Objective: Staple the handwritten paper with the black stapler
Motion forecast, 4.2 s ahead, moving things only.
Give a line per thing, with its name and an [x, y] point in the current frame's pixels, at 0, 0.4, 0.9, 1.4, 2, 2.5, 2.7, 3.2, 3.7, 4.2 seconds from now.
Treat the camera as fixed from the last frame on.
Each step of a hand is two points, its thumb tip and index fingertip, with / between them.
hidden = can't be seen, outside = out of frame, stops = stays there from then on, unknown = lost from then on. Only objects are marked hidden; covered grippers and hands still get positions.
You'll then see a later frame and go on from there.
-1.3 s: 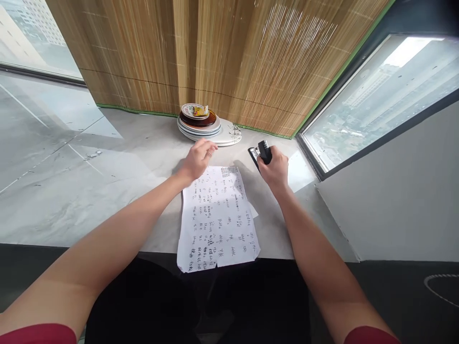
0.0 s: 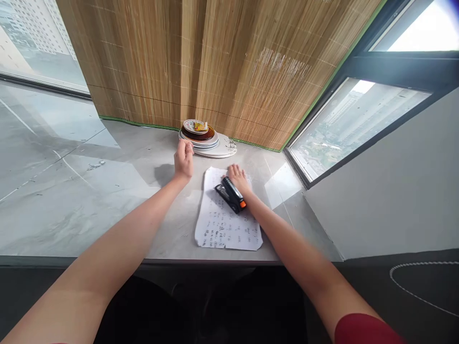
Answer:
black stapler: [231, 195] [231, 195] [231, 195] [231, 195] [233, 185] [233, 185] [233, 185] [228, 184] [232, 171] [236, 182]
handwritten paper: [228, 210] [196, 217] [234, 218] [242, 213] stops
left hand: [189, 141]/[193, 149] [181, 138]/[182, 148] [217, 175]/[218, 176] [215, 180]/[217, 179] [215, 179]/[217, 179] [209, 175]/[212, 175] [209, 175]/[211, 175] [209, 174]/[212, 174] [214, 151]/[218, 170] [209, 157]/[213, 160]
right hand: [223, 175]/[229, 167] [191, 177]/[195, 165] [226, 177]/[227, 170] [229, 199]/[230, 194] [245, 177]/[246, 183] [249, 180]/[256, 189] [249, 181]/[257, 189] [231, 193]/[228, 184] [232, 182]/[227, 173] [237, 188]/[236, 180]

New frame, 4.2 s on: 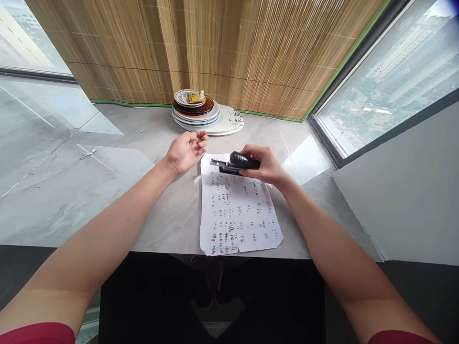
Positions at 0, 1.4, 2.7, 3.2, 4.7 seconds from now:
black stapler: [240, 163] [235, 175] [239, 163] [242, 167] [260, 165]
left hand: [202, 134]/[208, 138] [196, 147]/[198, 147] [222, 168]/[223, 168] [228, 173]/[230, 161] [232, 186]/[245, 178]
right hand: [237, 171]/[236, 162] [261, 147]/[264, 152] [235, 171]/[245, 168] [236, 174]/[243, 170] [246, 170]/[260, 168]

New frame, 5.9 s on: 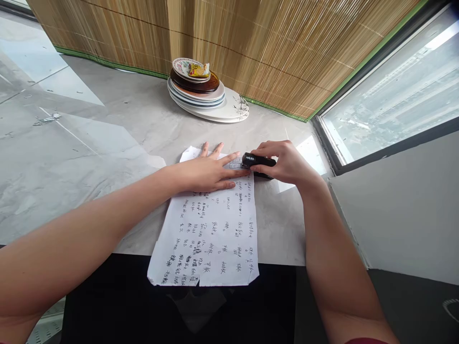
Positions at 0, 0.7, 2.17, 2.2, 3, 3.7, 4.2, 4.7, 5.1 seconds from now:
black stapler: [259, 163] [258, 164] [233, 168] [227, 172] [264, 183] [264, 183] [158, 157] [163, 159] [161, 150]
handwritten paper: [209, 220] [209, 220] [209, 220] [209, 220] [255, 209] [154, 195] [139, 207] stops
left hand: [235, 186]/[246, 174] [235, 187]/[244, 174] [209, 129]/[220, 126] [208, 128]/[219, 126] [198, 118]/[207, 125] [133, 133]/[140, 126] [135, 133]/[143, 131] [90, 113]/[124, 119] [83, 118]/[118, 114]
right hand: [251, 167]/[249, 165] [251, 167]/[247, 165] [233, 158]/[237, 165] [228, 163]/[233, 170] [253, 157]/[253, 145] [170, 137]/[170, 123] [157, 170]/[152, 161] [172, 164]/[160, 152] [155, 159]/[139, 149]

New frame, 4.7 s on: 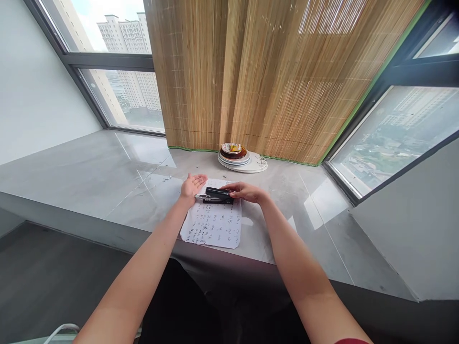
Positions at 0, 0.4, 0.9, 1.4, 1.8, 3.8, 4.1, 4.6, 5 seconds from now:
black stapler: [217, 196] [217, 190] [221, 183] [225, 196] stops
left hand: [189, 174]/[202, 175] [184, 176]/[197, 173] [187, 176]/[197, 172] [188, 176]/[192, 175] [186, 175]/[193, 174] outside outside outside outside
right hand: [228, 196]/[219, 191] [218, 194]/[211, 189] [223, 189]/[215, 184] [222, 177]/[221, 175] [215, 174]/[212, 173] outside stops

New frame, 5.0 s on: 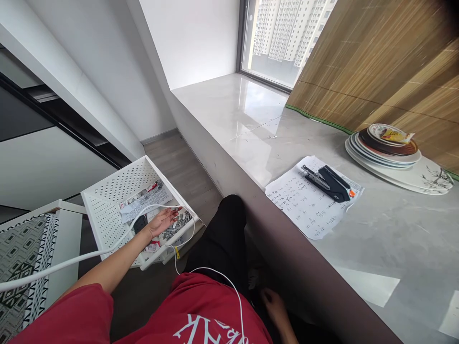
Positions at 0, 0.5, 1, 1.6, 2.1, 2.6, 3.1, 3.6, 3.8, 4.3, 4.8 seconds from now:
handwritten paper: [314, 197] [314, 197] [314, 197] [314, 197] [314, 197] [314, 197] [303, 191] [333, 211] stops
strip of staples: hidden hidden hidden hidden [178, 214] [250, 218] hidden hidden hidden [325, 165] [328, 164]
left hand: [173, 211]/[172, 213] [175, 210]/[175, 211] [176, 219]/[177, 216] [176, 220]/[175, 220] [179, 217]/[178, 216] [253, 207]/[255, 204] [290, 157]/[294, 158] [309, 158]/[314, 150] [300, 146]/[301, 143] [332, 169]/[335, 162] [328, 164]/[330, 167]
right hand: [261, 292]/[259, 299] [261, 292]/[259, 299] [262, 291]/[259, 299] [260, 292]/[260, 299] [259, 288]/[257, 293] [289, 280]/[283, 271] [305, 202]/[307, 187] [368, 219]/[355, 212] [415, 217]/[394, 219] [405, 219]/[388, 221] [394, 218]/[380, 220]

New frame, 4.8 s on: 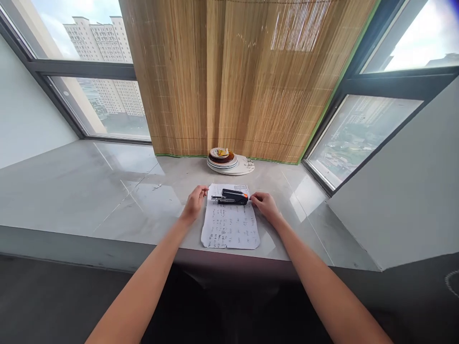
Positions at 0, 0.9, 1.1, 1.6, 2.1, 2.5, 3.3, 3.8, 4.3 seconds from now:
strip of staples: [206, 191] [213, 197] [212, 196] [210, 194] hidden hidden hidden hidden hidden
left hand: [205, 192]/[208, 191] [213, 197]/[216, 197] [211, 195]/[215, 195] [210, 195]/[213, 193] [209, 194]/[212, 193] [203, 192]/[204, 191] [211, 196]/[216, 196] unknown
right hand: [251, 198]/[250, 203] [252, 199]/[250, 204] [252, 198]/[251, 203] [252, 198]/[250, 202] [251, 199]/[250, 203] [250, 198]/[249, 202] [246, 211]/[249, 210] [243, 218]/[238, 213] [244, 216]/[239, 212]

